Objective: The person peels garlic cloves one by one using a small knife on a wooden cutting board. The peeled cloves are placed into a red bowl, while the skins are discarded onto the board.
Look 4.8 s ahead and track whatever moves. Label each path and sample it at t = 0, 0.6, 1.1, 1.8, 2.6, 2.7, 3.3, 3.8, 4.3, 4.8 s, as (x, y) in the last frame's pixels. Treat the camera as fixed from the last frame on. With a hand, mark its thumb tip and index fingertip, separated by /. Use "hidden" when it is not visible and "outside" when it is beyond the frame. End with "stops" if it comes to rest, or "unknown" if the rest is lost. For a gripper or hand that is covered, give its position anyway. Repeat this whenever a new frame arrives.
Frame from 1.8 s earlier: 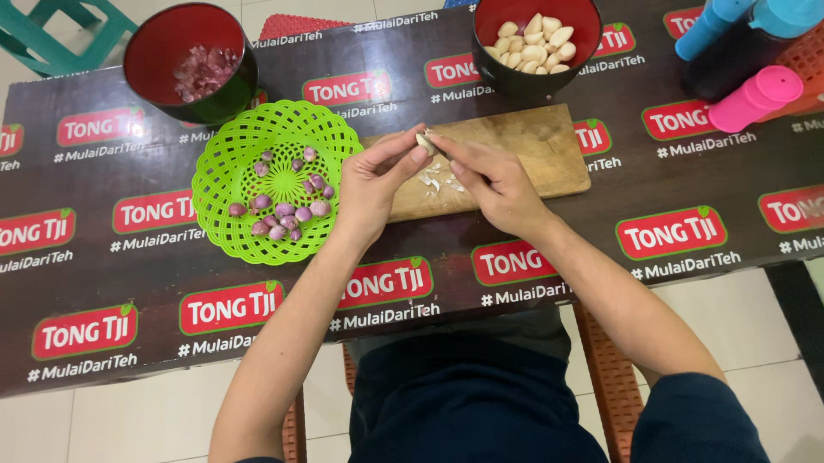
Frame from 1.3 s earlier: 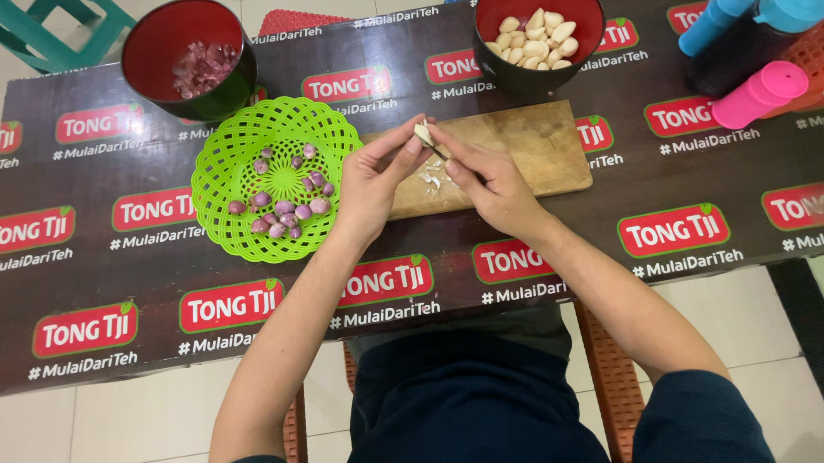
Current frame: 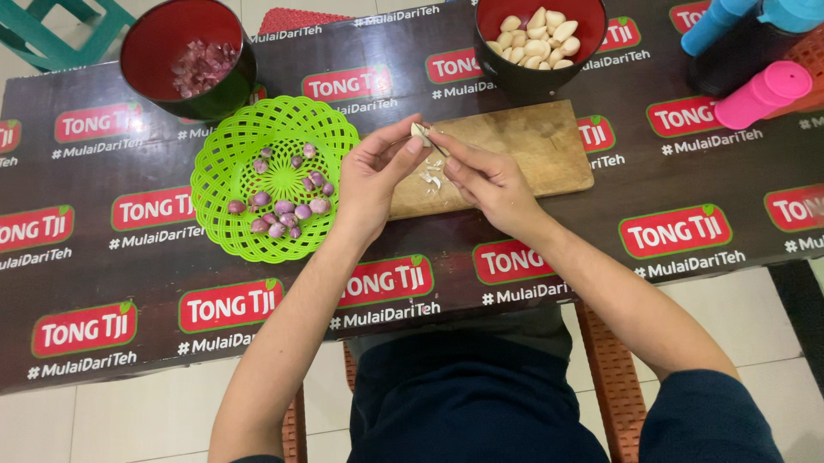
plump garlic clove: (420, 135) (421, 135) (416, 131) (418, 135) (420, 131) (419, 131) (419, 131) (408, 125) (394, 114) (421, 131)
left hand: (419, 143)/(415, 116) (417, 139)/(419, 116) (412, 138)/(413, 118) (412, 140)/(412, 124) (412, 138)/(415, 121) (413, 139)/(416, 120) (419, 143)/(416, 121) (401, 130)/(403, 111) (388, 124)/(382, 108) (421, 141)/(413, 126)
right hand: (452, 160)/(433, 132) (460, 154)/(441, 124) (437, 167)/(423, 130) (447, 160)/(428, 135) (444, 165)/(429, 123) (445, 162)/(426, 122) (447, 159)/(429, 130) (454, 156)/(437, 127) (455, 153)/(442, 113) (454, 157)/(438, 121)

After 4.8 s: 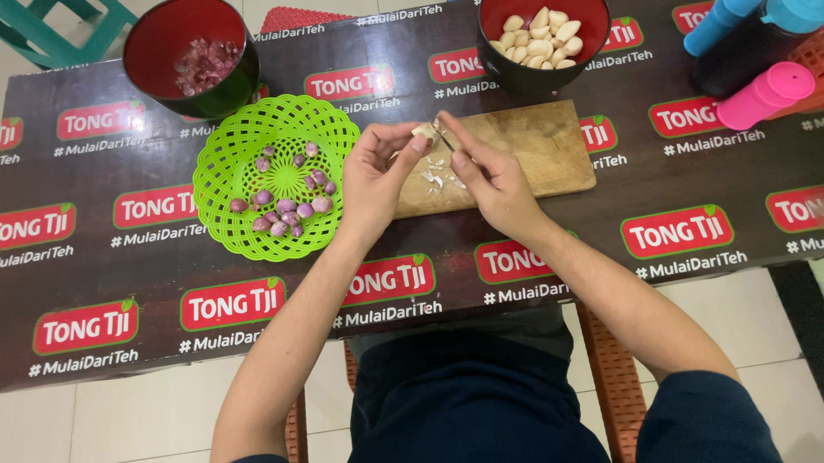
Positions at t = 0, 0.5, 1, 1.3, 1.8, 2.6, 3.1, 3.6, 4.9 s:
plump garlic clove: (424, 131) (428, 136) (417, 127) (400, 120) (404, 121) (433, 143) (433, 149) (431, 153) (436, 144)
left hand: (424, 141)/(416, 126) (429, 149)/(418, 139) (416, 136)/(404, 114) (387, 122)/(390, 108) (386, 125)/(394, 122) (420, 144)/(435, 144) (423, 148)/(438, 149) (421, 146)/(435, 151) (429, 150)/(435, 131)
right hand: (457, 157)/(441, 122) (463, 158)/(441, 121) (467, 143)/(449, 117) (444, 159)/(451, 152) (464, 144)/(442, 129) (456, 163)/(441, 134) (462, 158)/(449, 127) (455, 163)/(443, 136) (455, 161)/(442, 129)

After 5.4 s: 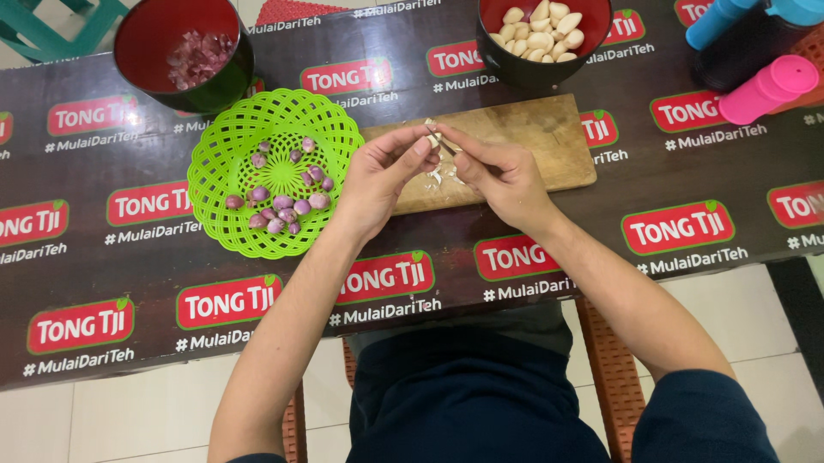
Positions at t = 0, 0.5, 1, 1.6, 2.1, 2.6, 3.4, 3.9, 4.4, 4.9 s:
small red-handled knife: (452, 152) (450, 151) (469, 134) (480, 129) (473, 137) (557, 105) (459, 120) (473, 111) (462, 124) (477, 134)
plump garlic clove: (434, 140) (432, 142) (440, 144) (372, 100) (436, 135) (532, 62) hidden hidden hidden hidden
slender garlic clove: hidden hidden hidden (389, 148) hidden hidden (368, 110) (408, 130) (414, 129) (417, 139)
left hand: (426, 145)/(433, 128) (426, 146)/(433, 130) (434, 147)/(441, 131) (369, 113)/(359, 87) (437, 144)/(426, 122) (398, 142)/(401, 117) (376, 114)/(371, 94) (422, 138)/(417, 119) (423, 140)/(415, 123) (433, 152)/(412, 134)
right hand: (458, 158)/(442, 131) (455, 160)/(441, 134) (470, 135)/(459, 113) (464, 142)/(465, 135) (454, 140)/(447, 115) (535, 82)/(535, 66) (467, 143)/(454, 116) (487, 116)/(461, 124) (468, 138)/(451, 138) (491, 121)/(452, 118)

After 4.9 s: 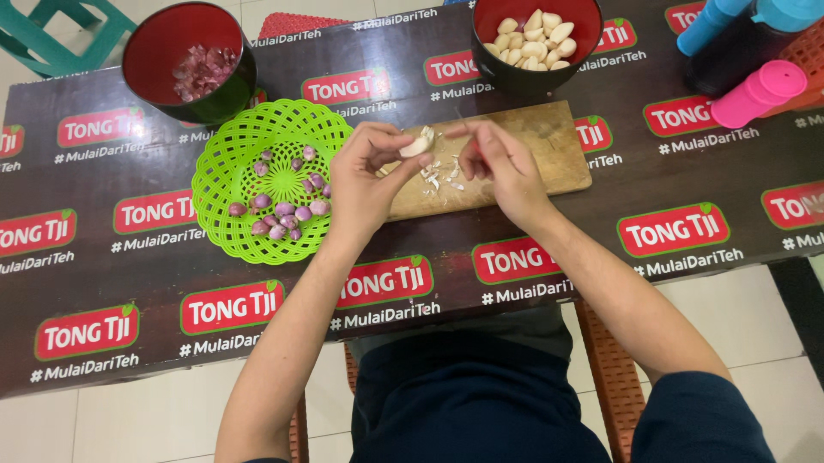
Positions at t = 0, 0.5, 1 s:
small red-handled knife: (472, 141) (463, 141) (442, 155)
left hand: (430, 160)/(409, 142) (420, 148)/(402, 105) (425, 151)/(411, 128)
right hand: (485, 128)/(449, 126) (475, 133)/(442, 142) (448, 169)/(427, 134)

